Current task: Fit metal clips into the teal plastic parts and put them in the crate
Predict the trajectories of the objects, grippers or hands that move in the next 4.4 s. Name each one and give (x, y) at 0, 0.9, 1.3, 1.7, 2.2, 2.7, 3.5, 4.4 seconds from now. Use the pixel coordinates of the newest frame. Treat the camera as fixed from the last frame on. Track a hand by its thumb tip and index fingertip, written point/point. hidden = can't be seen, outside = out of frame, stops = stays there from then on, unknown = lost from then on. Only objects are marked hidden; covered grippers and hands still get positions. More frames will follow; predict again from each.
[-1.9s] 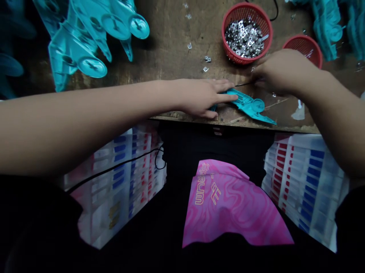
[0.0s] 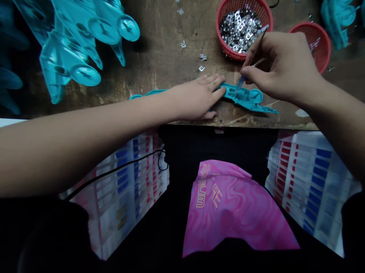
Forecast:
teal plastic part: (226, 92) (224, 90) (223, 76) outside outside outside outside outside
teal plastic part: (109, 6) (109, 6) (109, 6) (109, 6) (109, 6) (109, 6) hidden (222, 100)
thin metal tool with blue handle: (252, 59) (248, 74) (251, 72) stops
left hand: (215, 115)/(227, 88) (212, 112)/(230, 86) (216, 97)/(227, 80) (222, 84)/(239, 73) (219, 94)/(223, 91) (218, 96)/(217, 96) (225, 106)/(227, 111) (208, 101)/(228, 86)
right hand: (244, 73)/(243, 70) (247, 72)/(242, 63) (239, 95)/(222, 69) outside (317, 13)/outside (316, 14)/outside outside (291, 57)/(293, 53)

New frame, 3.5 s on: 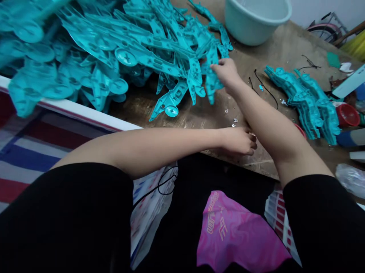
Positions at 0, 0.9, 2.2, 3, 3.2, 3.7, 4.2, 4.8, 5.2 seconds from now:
teal plastic part: (211, 55) (240, 145) (243, 140) (243, 140) (243, 139) (243, 140) (243, 140) (244, 140) (247, 143)
left hand: (245, 152)/(243, 155) (232, 145)/(245, 139) (237, 160)/(245, 149) (235, 161)/(245, 153) (233, 158)/(245, 153) (234, 156)/(242, 150) (233, 156)/(241, 151) (239, 159)/(243, 151) (238, 155)/(252, 139)
right hand: (201, 58)/(210, 68) (284, 134)/(284, 132) (266, 136)/(266, 134) (252, 143)/(252, 140) (256, 143)/(253, 142) (258, 120)/(253, 116) (263, 116)/(261, 115) (277, 119)/(274, 118) (270, 125)/(273, 127)

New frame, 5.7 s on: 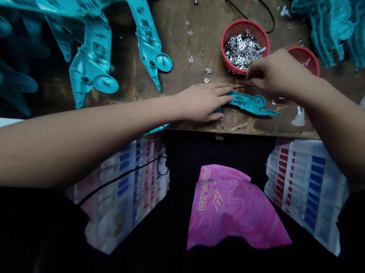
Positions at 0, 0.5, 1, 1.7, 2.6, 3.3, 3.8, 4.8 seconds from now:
left hand: (222, 115)/(236, 95) (219, 116)/(234, 100) (220, 117)/(233, 99) (216, 116)/(234, 100) (217, 117)/(234, 102) (217, 117)/(233, 102) (215, 117)/(231, 102) (216, 115)/(227, 91)
right hand: (251, 84)/(247, 81) (241, 103)/(234, 104) (238, 100)/(237, 102) (237, 100)/(235, 94) (236, 101)/(232, 100) (236, 98)/(231, 99) (237, 97)/(228, 97) (247, 102)/(248, 98)

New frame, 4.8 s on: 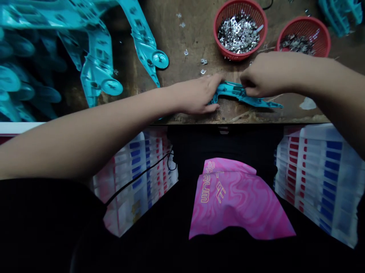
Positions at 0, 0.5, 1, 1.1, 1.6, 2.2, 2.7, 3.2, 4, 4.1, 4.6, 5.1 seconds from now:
teal plastic part: (222, 90) (230, 92) (232, 91) (229, 92) (230, 95) (231, 92) (214, 90) (218, 75) outside outside outside outside
teal plastic part: (133, 11) (133, 11) (133, 11) (133, 11) (133, 11) (133, 11) (133, 11) (133, 11) (133, 11) (133, 11) (133, 11) outside
thin metal tool with blue handle: hidden hidden hidden hidden (253, 57) (250, 58) hidden hidden (252, 71) stops
left hand: (216, 106)/(226, 81) (221, 108)/(234, 84) (219, 104)/(231, 84) (218, 105)/(233, 77) (217, 106)/(230, 89) (217, 106)/(229, 89) (202, 112)/(215, 90) (206, 86)/(222, 73) (222, 93)/(227, 89) (223, 94)/(225, 93) (226, 101)/(230, 106) (231, 112)/(233, 115)
right hand: (247, 90)/(249, 86) (250, 87)/(250, 85) (245, 89)/(243, 89) (251, 89)/(252, 89) (248, 74)/(245, 72) (245, 78)/(239, 75) (249, 69)/(249, 63) (242, 79)/(234, 63) outside outside outside outside

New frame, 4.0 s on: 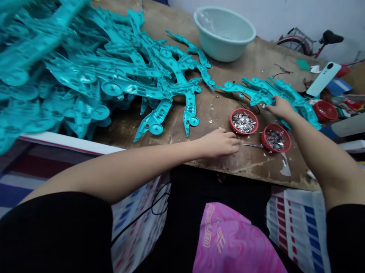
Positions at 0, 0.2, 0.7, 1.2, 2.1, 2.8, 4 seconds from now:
teal plastic part: (188, 89) (188, 89) (188, 89) (209, 70) (235, 152) (231, 148) (228, 141)
left hand: (232, 151)/(234, 149) (232, 152)/(233, 151) (233, 157)/(235, 160) (237, 166)/(237, 168) (223, 164)/(236, 166) (221, 159)/(231, 159) (219, 156)/(224, 153)
right hand: (267, 105)/(274, 99) (262, 108)/(268, 103) (214, 93)/(220, 89) (215, 93)/(220, 68) (278, 132)/(277, 131) (273, 133)/(276, 130) (254, 132)/(250, 131)

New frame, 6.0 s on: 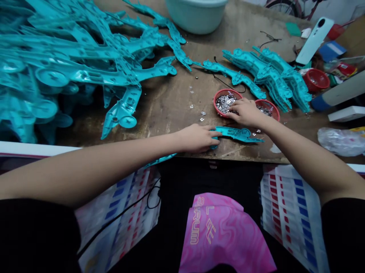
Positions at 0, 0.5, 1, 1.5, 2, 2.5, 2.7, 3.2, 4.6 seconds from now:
left hand: (208, 145)/(215, 146) (207, 145)/(215, 145) (207, 145)/(214, 145) (207, 145)/(215, 144) (208, 143)/(213, 140) (218, 130)/(235, 112) (213, 130)/(235, 117) (211, 143)/(213, 141) (208, 143)/(222, 128)
right hand: (225, 113)/(227, 113) (228, 127)/(223, 113) (230, 117)/(225, 113) (233, 102)/(233, 100) (231, 101)/(235, 98) (219, 118)/(217, 116) (220, 120)/(216, 116) (225, 128)/(226, 128) unknown

